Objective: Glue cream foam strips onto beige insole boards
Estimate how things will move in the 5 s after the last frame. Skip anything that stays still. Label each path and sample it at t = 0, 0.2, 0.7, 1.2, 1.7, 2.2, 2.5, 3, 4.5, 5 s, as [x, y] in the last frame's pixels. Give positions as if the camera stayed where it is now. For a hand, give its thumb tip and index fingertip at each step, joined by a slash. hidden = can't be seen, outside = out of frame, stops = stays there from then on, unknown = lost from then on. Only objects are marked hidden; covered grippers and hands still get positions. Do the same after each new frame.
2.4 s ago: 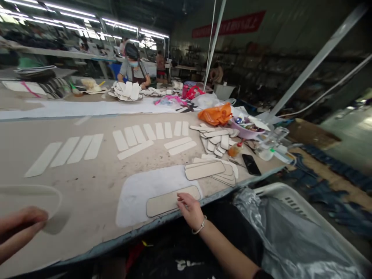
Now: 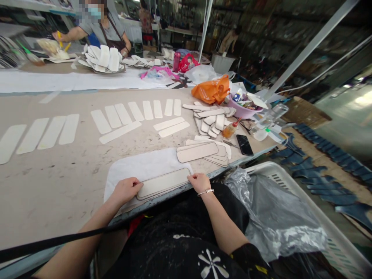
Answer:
left hand: [141, 184]/[139, 189] [142, 184]/[139, 188] [134, 199]/[137, 193] [137, 204]/[142, 196] [138, 203]/[142, 197] [138, 202]/[142, 197] [137, 202]/[142, 197] [137, 202]/[141, 197] [162, 199]/[166, 182] [136, 200]/[133, 183]
right hand: [189, 176]/[191, 181] [189, 176]/[191, 181] [189, 176]/[191, 181] [189, 176]/[191, 181] [190, 176]/[191, 181] [195, 171]/[196, 180] [149, 205]/[149, 184] [180, 182]/[182, 166] [183, 172]/[185, 163] [188, 168]/[194, 172]

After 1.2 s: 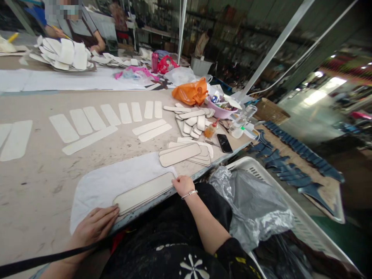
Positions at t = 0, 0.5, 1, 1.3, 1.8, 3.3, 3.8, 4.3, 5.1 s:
beige insole board: [145, 195] [145, 195] [145, 195] [144, 193] [142, 192] [147, 190] [147, 189] [202, 114] [202, 114]
cream foam strip: [145, 193] [144, 192] [146, 190] [146, 191] [144, 191] [148, 188] [148, 188] [201, 114] [201, 114]
left hand: [114, 221]/[120, 211] [114, 220]/[120, 213] [115, 218]/[119, 212] [114, 219]/[120, 212] [113, 219]/[119, 212] [143, 210]/[147, 191] [113, 216]/[108, 198] [110, 215]/[108, 198] [104, 214]/[106, 202]
right hand: [173, 180]/[175, 185] [173, 180]/[175, 185] [179, 175]/[180, 183] [127, 221]/[127, 197] [163, 188]/[165, 171] [166, 177]/[168, 167] [171, 172]/[177, 176] [184, 163]/[178, 150] [180, 155]/[179, 156]

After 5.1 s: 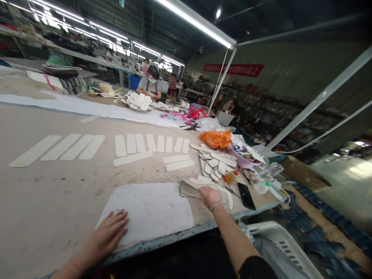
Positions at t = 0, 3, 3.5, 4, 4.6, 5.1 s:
beige insole board: [201, 193] [166, 223] stops
cream foam strip: [133, 158] hidden [103, 237] [129, 232] [161, 219] [161, 219]
cream foam strip: [151, 143] [135, 183] stops
right hand: [202, 194]/[200, 195] [155, 195]/[153, 194] [156, 213]/[153, 219] [170, 220]/[167, 222] [189, 211]/[190, 216] [190, 212]/[190, 216]

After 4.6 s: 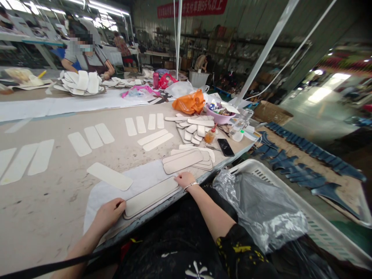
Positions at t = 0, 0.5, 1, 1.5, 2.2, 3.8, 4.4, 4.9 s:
left hand: [124, 204]/[125, 208] [122, 203]/[124, 211] [127, 205]/[123, 211] [121, 217]/[122, 209] [123, 224]/[129, 217] [125, 207]/[124, 208] [125, 210]/[123, 206] [123, 214]/[128, 209]
right hand: [175, 179]/[177, 182] [176, 180]/[177, 182] [176, 181]/[177, 183] [176, 181]/[178, 183] [176, 181]/[177, 183] [176, 180]/[177, 182] [176, 180]/[177, 182] [170, 180]/[172, 174]

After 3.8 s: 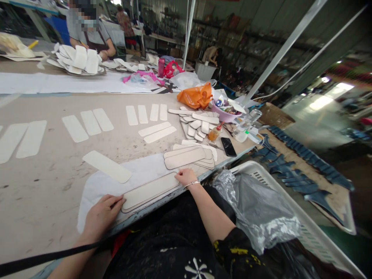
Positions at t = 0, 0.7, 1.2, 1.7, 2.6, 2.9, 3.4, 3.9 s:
right hand: [178, 176]/[178, 178] [177, 176]/[178, 178] [172, 176]/[174, 170] [158, 195]/[160, 177] [165, 191]/[167, 174] [157, 194]/[163, 175] [169, 188]/[173, 172] [174, 178]/[174, 178]

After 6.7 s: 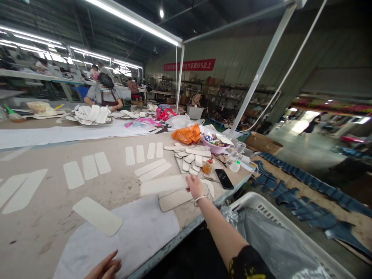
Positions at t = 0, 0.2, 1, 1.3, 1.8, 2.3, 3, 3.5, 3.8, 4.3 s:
beige insole board: [165, 184] [191, 154] [198, 154] stops
cream foam strip: [165, 184] [191, 154] [198, 154] stops
cream foam strip: [97, 215] [97, 215] [97, 216] [93, 219] [107, 240] [132, 247] [139, 245] stops
beige insole board: [181, 197] [181, 197] [165, 214] [139, 250] stops
right hand: [186, 176]/[184, 180] [189, 176]/[191, 171] [171, 221]/[168, 220] [142, 259]/[138, 256] [138, 237]/[137, 244] [167, 223]/[169, 218] [169, 220]/[171, 217] stops

